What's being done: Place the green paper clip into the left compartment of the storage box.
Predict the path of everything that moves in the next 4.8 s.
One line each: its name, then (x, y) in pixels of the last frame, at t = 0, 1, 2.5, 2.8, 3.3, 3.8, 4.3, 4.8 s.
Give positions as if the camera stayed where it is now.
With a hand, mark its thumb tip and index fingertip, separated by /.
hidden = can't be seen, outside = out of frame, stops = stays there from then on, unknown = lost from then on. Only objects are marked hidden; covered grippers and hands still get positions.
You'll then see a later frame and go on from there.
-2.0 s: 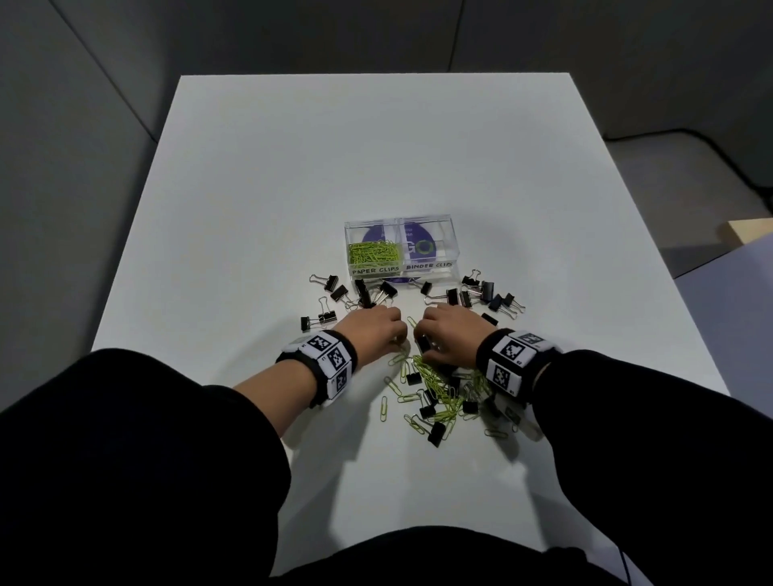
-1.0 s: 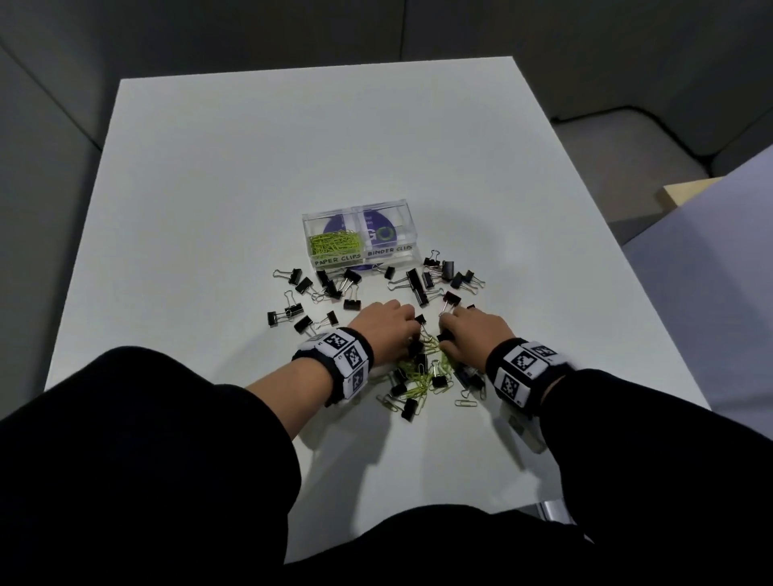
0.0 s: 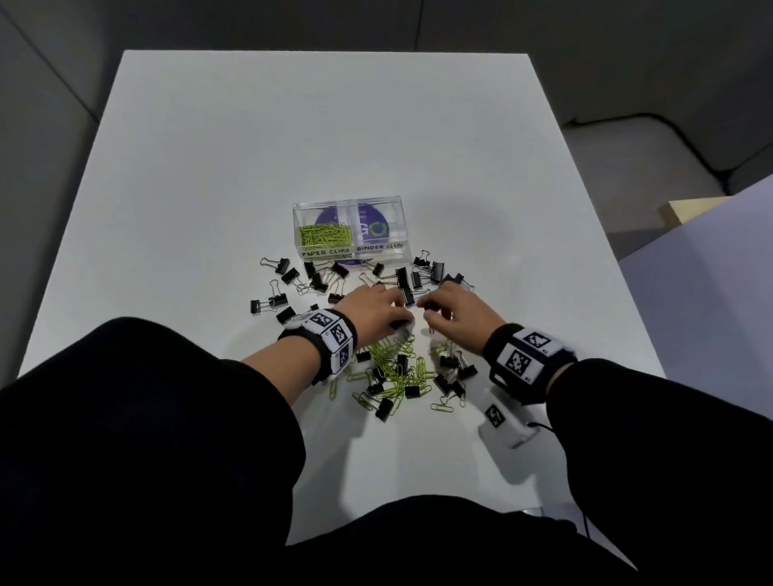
left hand: (402, 323)/(417, 308) (422, 380)/(428, 353) (398, 365)/(402, 344) (393, 337)/(396, 333) (371, 308)/(380, 292) (389, 377)/(394, 360) (390, 386)/(381, 364) (380, 379)/(384, 368)
right hand: (422, 309)/(417, 300) (453, 371)/(465, 360) (421, 361)/(426, 350) (423, 307)/(424, 307) (407, 292)/(405, 273) (451, 390)/(449, 372) (456, 367)/(457, 375) (433, 395)/(439, 378)

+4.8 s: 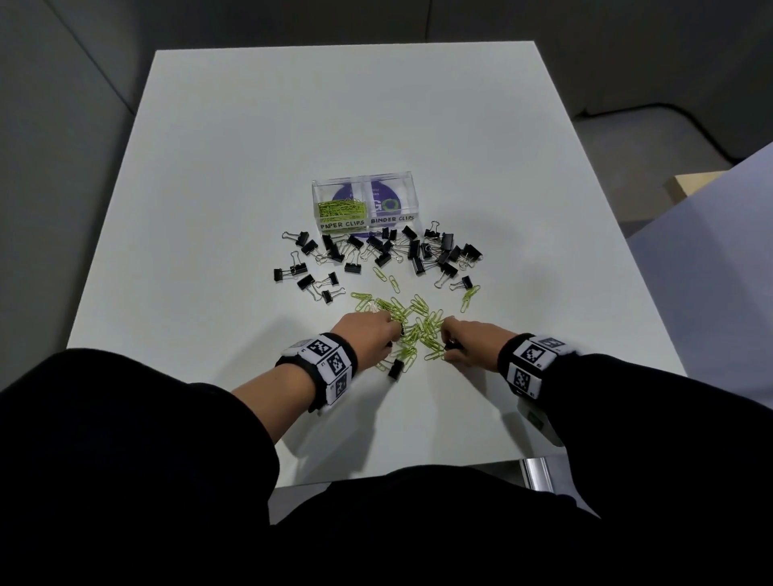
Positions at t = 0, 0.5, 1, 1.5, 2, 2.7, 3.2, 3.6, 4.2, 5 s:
black binder clip: (396, 369) (396, 369) (396, 369) (396, 369) (396, 369) (396, 369) (398, 364) (365, 263) stops
black binder clip: (452, 343) (450, 334) (413, 236) hidden hidden hidden hidden hidden hidden hidden
small black binder clip: (373, 315) (373, 315) (373, 315) (373, 314) (369, 298) (363, 286) hidden hidden hidden hidden
black binder clip: hidden hidden (400, 330) (400, 330) (400, 323) (405, 323) (426, 238) hidden hidden hidden
bunch of green paper clips: (420, 329) (420, 329) (420, 329) (420, 329) (420, 329) (420, 329) (420, 329) (420, 329) (420, 329) (400, 323)
left hand: (394, 338)/(397, 330) (383, 334)/(392, 331) (354, 241)/(365, 237) (382, 315)/(383, 298) (375, 293)/(376, 286) (373, 286)/(375, 282) (394, 373)/(400, 350) (372, 267)/(373, 241) (359, 338)/(372, 311) (360, 308)/(390, 279)
right hand: (443, 354)/(449, 340) (456, 335)/(454, 335) (417, 238)/(415, 237) (394, 312)/(399, 297) (395, 325)/(400, 316) (399, 316)/(404, 308) (423, 241)/(425, 242) (474, 276)/(471, 277) (439, 320)/(434, 303) (421, 321)/(407, 295)

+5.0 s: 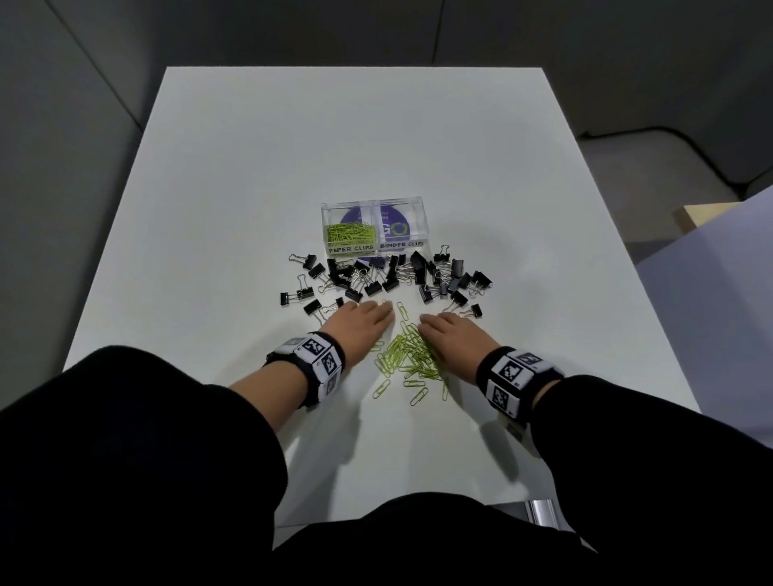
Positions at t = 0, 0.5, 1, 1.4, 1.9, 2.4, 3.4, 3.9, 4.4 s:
bunch of green paper clips: (408, 353) (409, 352) (410, 352) (406, 338) (407, 332) (409, 331) (330, 199) (353, 225) (350, 232)
left hand: (367, 335)/(399, 306) (373, 376)/(382, 339) (406, 384)/(405, 313) (397, 345)/(398, 320) (398, 339)/(399, 323) (393, 333)/(397, 327) (312, 193)/(321, 188) (350, 223)/(358, 216) (384, 335)/(413, 317)
right hand: (430, 351)/(415, 323) (441, 380)/(443, 350) (427, 392)/(425, 316) (416, 358)/(420, 326) (416, 345)/(420, 326) (423, 329)/(420, 325) (353, 204)/(347, 205) (399, 258)/(392, 257) (428, 340)/(417, 323)

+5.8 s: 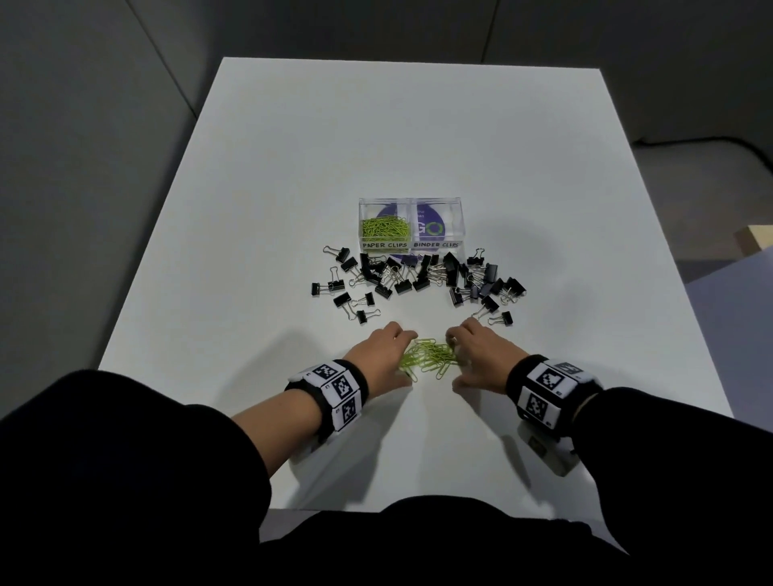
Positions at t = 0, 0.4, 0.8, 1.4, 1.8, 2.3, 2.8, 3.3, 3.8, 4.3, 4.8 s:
bunch of green paper clips: (429, 355) (427, 353) (424, 347) (411, 270) (370, 202) (392, 223) (385, 226) (385, 226) (385, 226) hidden hidden
small bunch of green paper clips: hidden hidden hidden (433, 343) (433, 343) (433, 343) (433, 343) (428, 341) (447, 331) (456, 356) (445, 352)
left hand: (412, 374)/(416, 329) (416, 358)/(416, 341) (410, 346)/(413, 340) (389, 281)/(393, 275) (351, 194)/(354, 188) (389, 216)/(394, 212) (408, 346)/(405, 331) (403, 336)/(401, 335) (400, 320)/(411, 320) (439, 339)/(440, 324) (411, 331)/(407, 335)
right hand: (451, 385)/(448, 340) (433, 364)/(435, 340) (442, 341)/(440, 338) (439, 262)/(441, 263) (386, 214)/(387, 208) (440, 269)/(437, 267) (437, 365)/(435, 333) (434, 331)/(431, 330) (453, 318)/(453, 319) (452, 353)/(470, 349) (453, 353)/(456, 350)

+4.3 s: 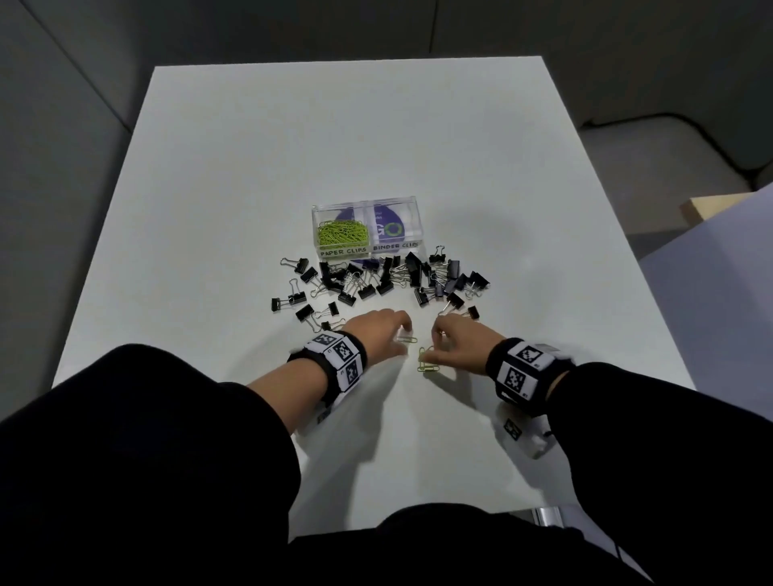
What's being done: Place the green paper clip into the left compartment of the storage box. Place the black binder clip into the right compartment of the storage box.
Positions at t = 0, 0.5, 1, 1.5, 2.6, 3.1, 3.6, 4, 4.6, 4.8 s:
small bunch of green paper clips: (426, 358) (416, 354) (412, 353) (346, 268) (341, 234) hidden hidden hidden hidden hidden
bunch of black binder clips: (385, 278) (385, 278) (385, 278) (385, 278) (385, 278) (378, 294) (380, 298) stops
handful of black binder clips: hidden hidden hidden hidden hidden hidden hidden (351, 322) (348, 310) (344, 302)
handful of black binder clips: hidden hidden hidden hidden hidden hidden hidden (421, 311) (417, 293) (419, 292)
left hand: (407, 342)/(408, 326) (378, 337)/(375, 341) (411, 355)/(415, 339) (353, 271)/(345, 279) (283, 287)/(292, 251) (338, 321)/(325, 278) (349, 348)/(341, 290) (362, 349)/(348, 292) (345, 316)/(356, 301) (343, 309)/(352, 292)
right hand: (422, 355)/(438, 349) (423, 354)/(427, 351) (449, 322)/(457, 328) (385, 231)/(390, 242) (446, 299)/(462, 256) (421, 318)/(428, 277) (426, 292)/(415, 263) (416, 348)/(417, 269) (414, 299)/(413, 291) (416, 297)/(410, 288)

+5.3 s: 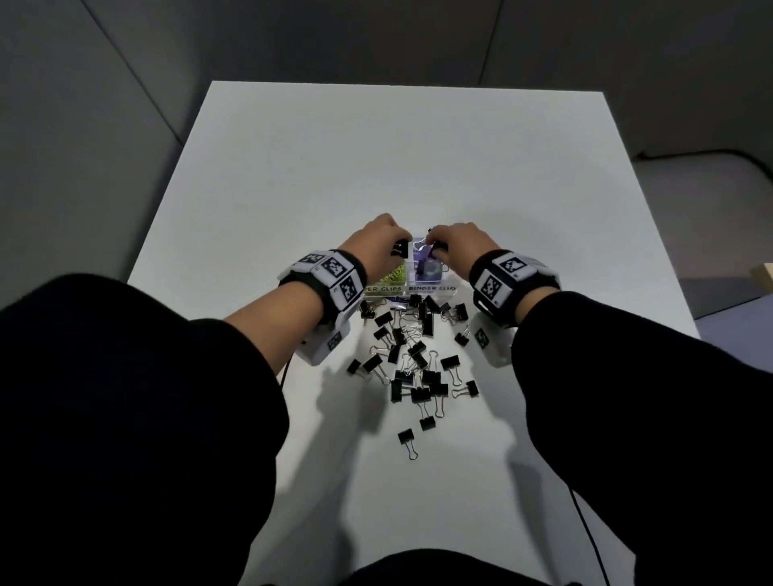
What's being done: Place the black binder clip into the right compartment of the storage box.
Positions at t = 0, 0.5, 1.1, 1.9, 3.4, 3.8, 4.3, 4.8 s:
bunch of black binder clips: (411, 356) (411, 356) (411, 350) (417, 363) (415, 372) stops
handful of black binder clips: (400, 249) (429, 263) (421, 270) stops
handful of black binder clips: (436, 245) (439, 273) stops
handful of black binder clips: hidden hidden hidden (397, 344) (373, 330) (383, 256) (435, 262) (423, 266)
black binder clip: hidden hidden hidden (433, 340) (449, 337) (460, 251) (444, 261) (444, 261)
left hand: (402, 254)/(410, 236) (431, 265)/(434, 261) (387, 341)/(403, 296) (391, 369)/(403, 323) (383, 335)/(380, 322) (390, 261)/(390, 248) (431, 262)/(439, 238) (411, 318)/(425, 305)
right hand: (437, 246)/(428, 239) (481, 288)/(476, 285) (428, 344)/(421, 288) (442, 389)/(422, 320) (447, 341)/(441, 331) (457, 256)/(453, 246) (455, 322)/(450, 311) (427, 341)/(413, 303)

